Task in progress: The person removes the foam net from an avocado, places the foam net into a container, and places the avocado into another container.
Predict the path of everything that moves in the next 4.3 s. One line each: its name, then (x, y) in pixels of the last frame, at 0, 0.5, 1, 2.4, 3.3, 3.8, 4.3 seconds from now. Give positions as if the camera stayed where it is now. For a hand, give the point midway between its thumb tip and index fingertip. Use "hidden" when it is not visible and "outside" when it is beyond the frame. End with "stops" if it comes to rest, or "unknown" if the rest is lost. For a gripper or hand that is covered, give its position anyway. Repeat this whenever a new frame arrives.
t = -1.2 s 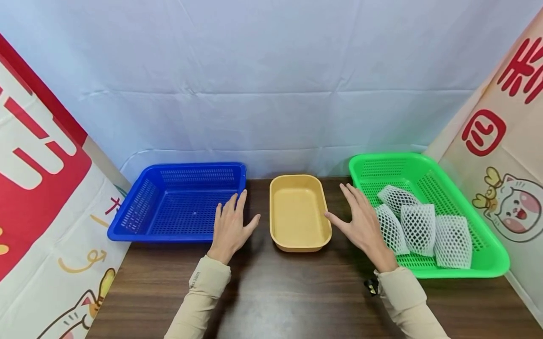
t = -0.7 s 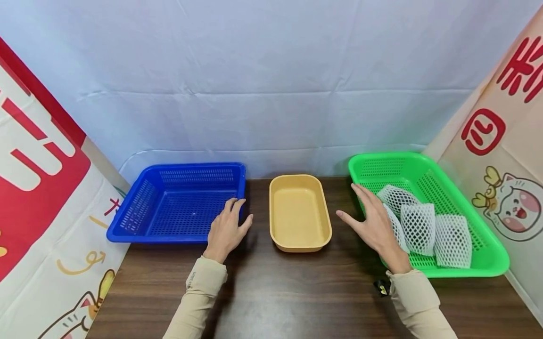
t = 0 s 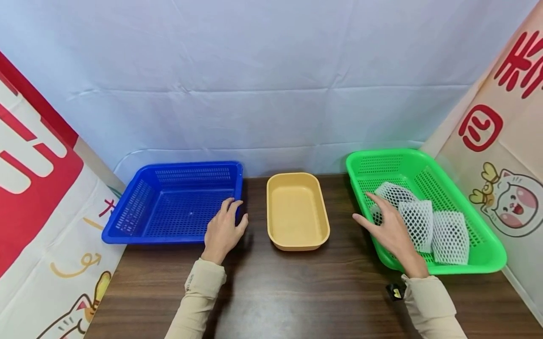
right hand: (367, 203) (378, 208) (385, 210) (387, 222) (385, 222) (387, 221) (394, 212)

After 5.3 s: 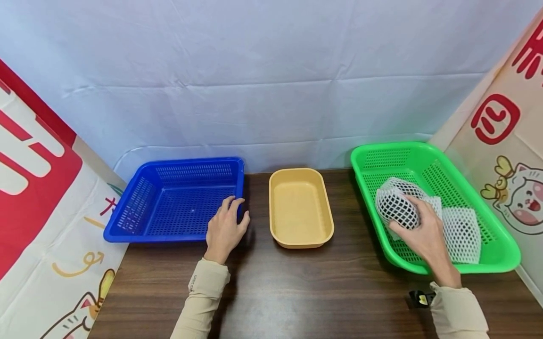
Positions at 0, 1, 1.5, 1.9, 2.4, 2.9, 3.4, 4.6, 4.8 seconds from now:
dark green avocado: (400, 210) (389, 210) (377, 214) (365, 220) (349, 234) (330, 251) (314, 272) (312, 280) (311, 280)
white foam net sleeve: (397, 208) (387, 208) (374, 212) (362, 218) (346, 231) (328, 248) (312, 270) (315, 279) (315, 279)
left hand: (252, 205) (254, 206) (255, 207) (257, 210) (268, 219) (282, 232) (300, 259) (303, 264) (302, 265)
right hand: (404, 208) (392, 210) (381, 214) (368, 220) (352, 234) (335, 250) (318, 272) (321, 273) (322, 274)

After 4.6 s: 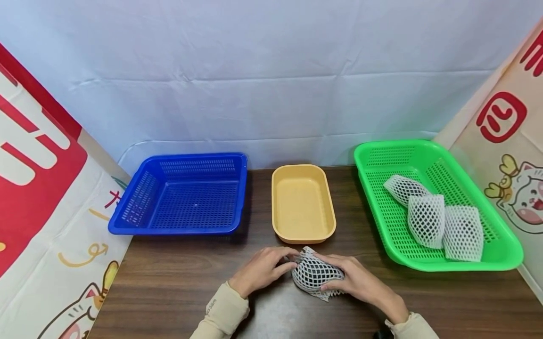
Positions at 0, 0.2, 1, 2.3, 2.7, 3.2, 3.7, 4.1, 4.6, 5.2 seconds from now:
dark green avocado: (313, 275) (312, 275) (309, 274) (294, 258) (278, 233) (245, 211) (223, 200) (222, 201) (225, 203) (226, 206)
white foam net sleeve: (316, 274) (317, 274) (320, 276) (324, 269) (327, 250) (324, 228) (321, 221) (314, 213) (301, 223) (294, 226)
left hand: (305, 260) (304, 261) (311, 274) (299, 259) (286, 234) (254, 212) (232, 201) stops
right hand: (322, 269) (323, 270) (325, 271) (330, 258) (340, 239) (338, 220) (339, 212) (332, 211) (319, 221) (306, 226)

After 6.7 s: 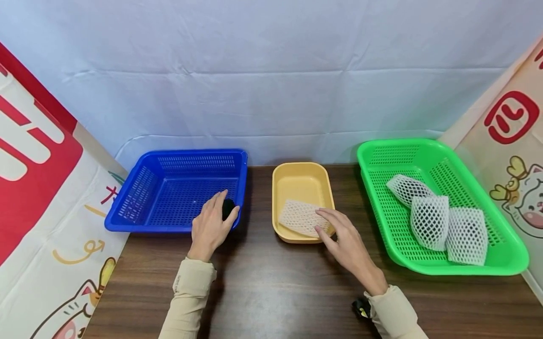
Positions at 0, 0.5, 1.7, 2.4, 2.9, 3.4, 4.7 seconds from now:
avocado in white foam net: (429, 222) (429, 222) (429, 222) (430, 221) (430, 220) (428, 219) (412, 224)
right hand: (323, 220) (348, 213) (423, 215) (437, 211) (440, 211) (437, 215) (419, 223)

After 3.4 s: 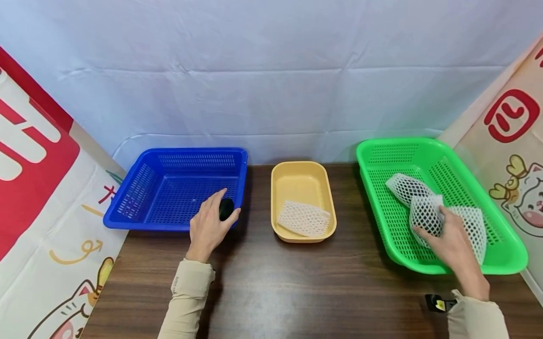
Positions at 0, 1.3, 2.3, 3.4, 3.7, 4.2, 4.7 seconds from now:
avocado in white foam net: (427, 218) (411, 224) (412, 228) (422, 218) (409, 220) (355, 241) (320, 262)
left hand: (240, 199) (240, 199) (240, 200) (241, 202) (247, 207) (267, 222) (286, 242)
right hand: (436, 214) (418, 223) (422, 221) (427, 212) (410, 216) (357, 237) (325, 254)

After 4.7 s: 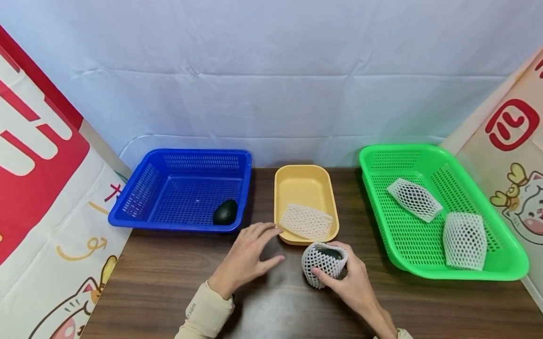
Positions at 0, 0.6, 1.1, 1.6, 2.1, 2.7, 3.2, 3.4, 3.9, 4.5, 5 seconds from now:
avocado in white foam net: (323, 264) (316, 263) (313, 264) (314, 265) (312, 266) stops
left hand: (289, 243) (317, 270) stops
right hand: (327, 256) (325, 252) (321, 256) (343, 253) (334, 263) (333, 273) (339, 251) (325, 263) (326, 264) (335, 262) (326, 267)

